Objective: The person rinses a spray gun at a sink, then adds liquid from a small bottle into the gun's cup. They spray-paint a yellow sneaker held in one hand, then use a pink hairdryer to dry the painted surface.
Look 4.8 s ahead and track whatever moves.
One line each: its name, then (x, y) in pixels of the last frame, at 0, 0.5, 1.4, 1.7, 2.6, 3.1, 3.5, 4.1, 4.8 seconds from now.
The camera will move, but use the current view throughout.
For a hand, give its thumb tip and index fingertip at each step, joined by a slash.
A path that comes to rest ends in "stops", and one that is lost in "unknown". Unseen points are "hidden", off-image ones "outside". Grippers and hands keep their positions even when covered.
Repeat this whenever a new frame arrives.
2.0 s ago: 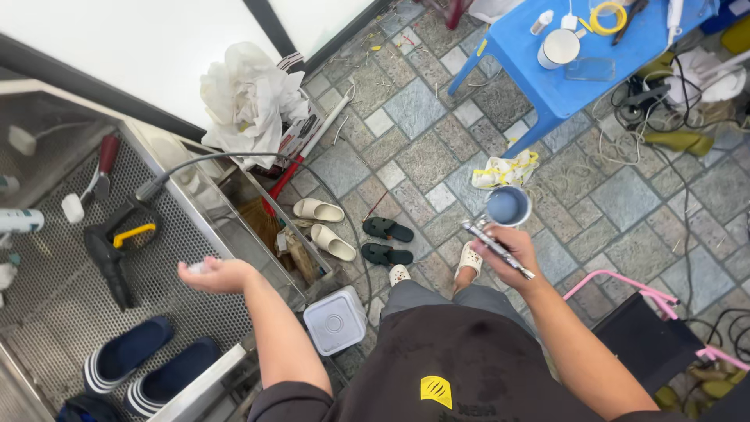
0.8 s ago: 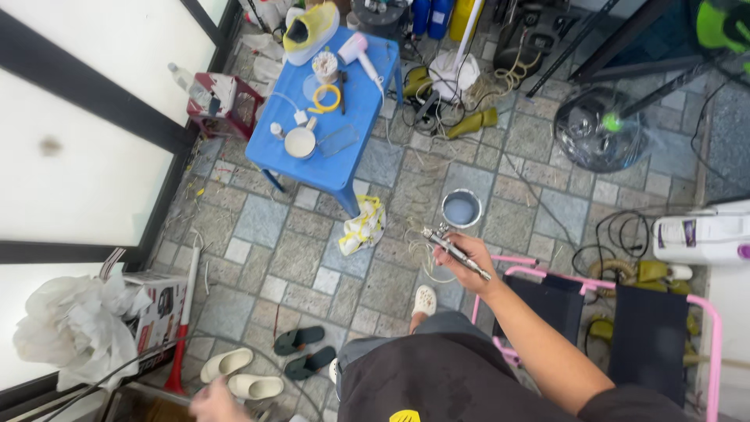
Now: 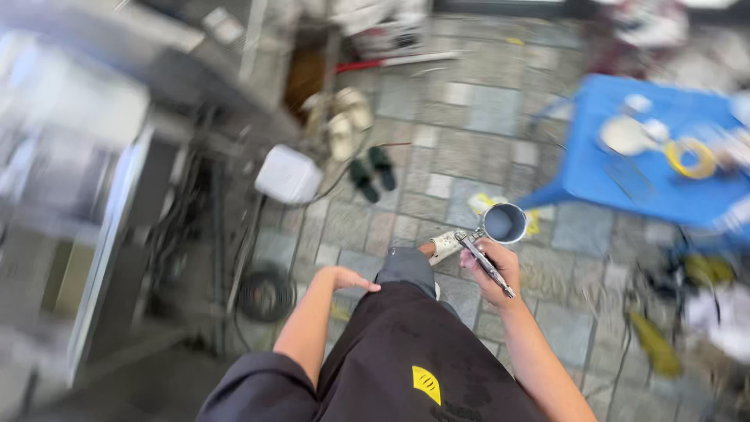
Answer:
metal spray gun with cup: (487, 253) (425, 231) (173, 204) (155, 196) (190, 203) (329, 286) (426, 413) outside outside
left hand: (371, 290)/(366, 278) (332, 315)/(320, 318) (105, 236)/(103, 234) (144, 222)/(142, 217) (82, 209)/(79, 199) (254, 244)/(264, 228) (333, 281)/(344, 262) (522, 304)/(531, 288) (743, 388)/(742, 375)
right hand: (467, 259)/(468, 257) (411, 246)/(409, 243) (164, 213)/(167, 213) (146, 202)/(152, 202) (179, 208)/(186, 209) (311, 284)/(319, 282) (415, 389)/(417, 387) outside outside

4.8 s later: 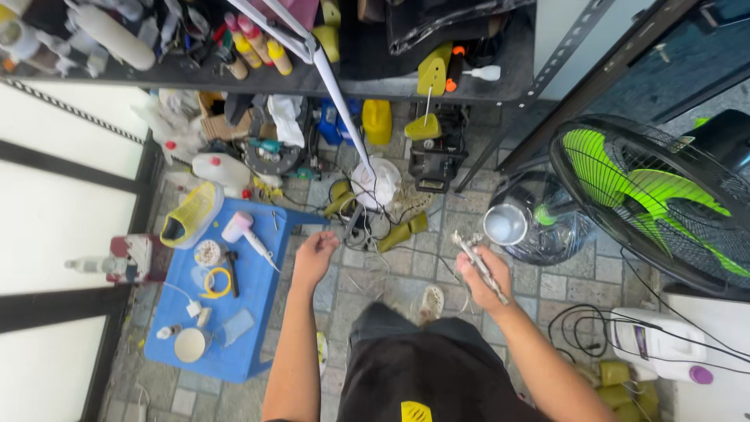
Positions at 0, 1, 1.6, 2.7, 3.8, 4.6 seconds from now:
metal spray gun with cup: (483, 256) (345, 311) outside outside outside outside
left hand: (335, 246)/(331, 239) outside outside outside outside outside
right hand: (464, 265)/(464, 263) (342, 329)/(340, 327) outside outside outside outside

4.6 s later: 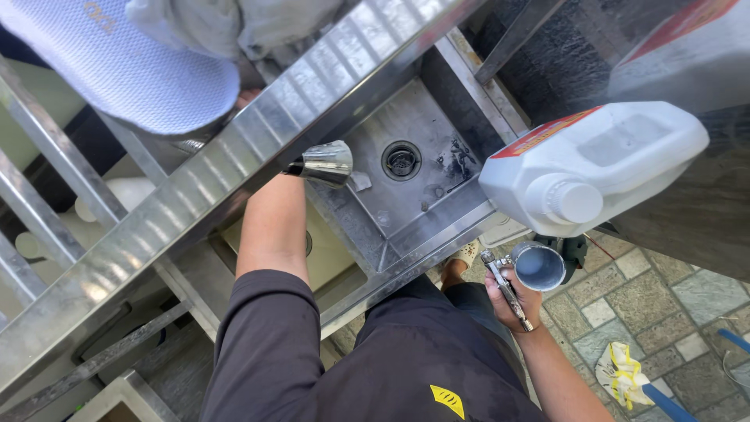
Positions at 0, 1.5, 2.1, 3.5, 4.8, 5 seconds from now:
metal spray gun with cup: (511, 282) (488, 324) (513, 383) outside outside outside
round metal cup lid: hidden (378, 235) (583, 402) outside outside outside
left hand: (285, 106)/(265, 100) (376, 264)/(374, 214) outside/(620, 393) outside/(570, 410) outside outside
right hand: (489, 283)/(497, 274) (471, 331)/(474, 325) (497, 380)/(498, 367) outside outside outside

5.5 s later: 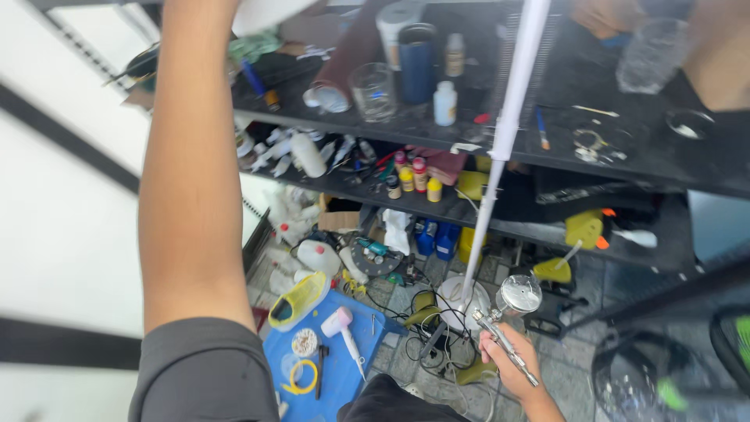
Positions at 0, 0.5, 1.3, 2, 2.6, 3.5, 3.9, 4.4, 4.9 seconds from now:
metal spray gun with cup: (505, 334) (444, 338) outside outside outside outside outside outside outside
round metal cup lid: (520, 292) (430, 290) outside outside outside outside outside outside outside
yellow sneaker with white sole: (272, 12) (134, 374) outside outside outside outside outside outside outside
left hand: (295, 70)/(280, 71) outside outside outside outside outside outside outside outside
right hand: (489, 342)/(484, 338) (438, 359)/(435, 363) outside outside outside outside outside outside outside

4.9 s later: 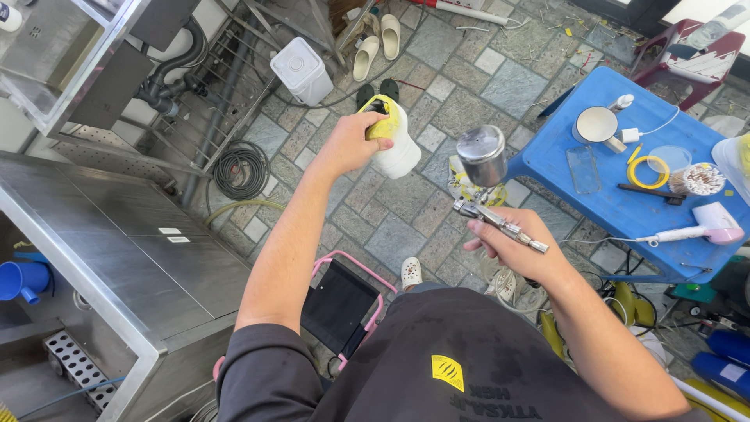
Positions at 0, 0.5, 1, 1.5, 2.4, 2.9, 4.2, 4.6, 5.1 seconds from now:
metal spray gun with cup: (490, 209) (496, 205) (503, 198) (467, 217) (497, 185) (468, 227) (472, 237) (475, 206) (467, 233)
round metal cup lid: (480, 142) (490, 139) (502, 136) (443, 163) (492, 124) (449, 176) (436, 199) (458, 158) (427, 194)
yellow sneaker with white sole: (390, 135) (392, 133) (384, 132) (395, 118) (380, 126) (361, 128) (336, 133) stops
left hand: (390, 146)/(387, 116) (391, 141)/(384, 117) (381, 130)/(362, 83) (392, 122)/(375, 102) (379, 136)/(367, 121) (367, 103)/(355, 92) (313, 77)/(309, 82) (317, 81)/(313, 88) (319, 82)/(314, 88)
right hand: (473, 222)/(475, 238) (480, 214)/(488, 216) (482, 205)/(501, 212) (460, 230)/(471, 222) (477, 191)/(489, 189) (455, 241)/(469, 245) (466, 257)/(474, 257) (462, 218)/(471, 211) (464, 255)/(468, 256)

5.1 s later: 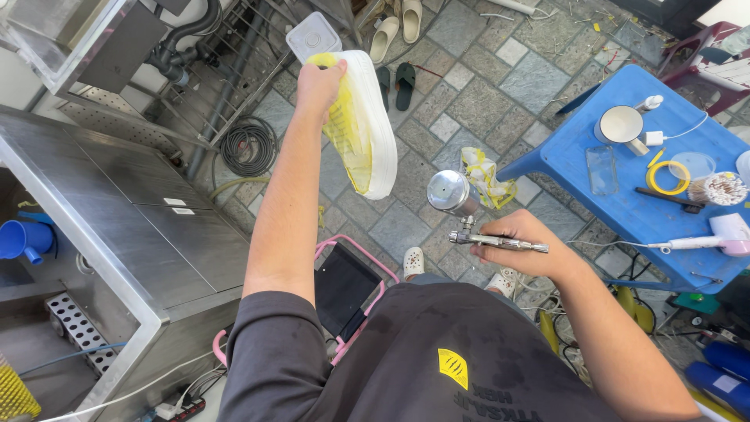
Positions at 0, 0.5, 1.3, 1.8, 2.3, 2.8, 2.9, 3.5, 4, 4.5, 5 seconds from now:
metal spray gun with cup: (483, 232) (498, 200) (526, 205) (516, 209) (494, 238) (526, 205) (528, 203) (519, 210) (489, 220) (526, 199) (504, 241)
round metal cup lid: (446, 189) (484, 144) (545, 153) (521, 158) (460, 197) (537, 150) (545, 151) (526, 161) (471, 172) (543, 147) (480, 197)
yellow sneaker with white sole: (357, 123) (375, 129) (355, 139) (356, 140) (354, 136) (367, 149) (357, 153) (370, 168) (384, 158) (396, 154) (407, 133)
left hand: (344, 63)/(338, 69) (375, 77)/(370, 85) (361, 136)/(339, 112) (345, 136)/(331, 110) (346, 115)/(335, 105) (346, 124)/(347, 124) (344, 136)/(339, 144) (351, 165)/(352, 161) (357, 147)/(364, 151) (366, 144)/(375, 147) (373, 123)/(382, 126)
right hand: (477, 253)/(481, 255) (484, 214)/(488, 213) (502, 211)/(502, 212) (494, 216)/(504, 219) (484, 255)/(493, 253) (503, 207)/(512, 210) (508, 206)/(514, 208) (501, 213)/(508, 214) (478, 237)/(485, 241) (506, 198)/(511, 201) (501, 259)/(502, 262)

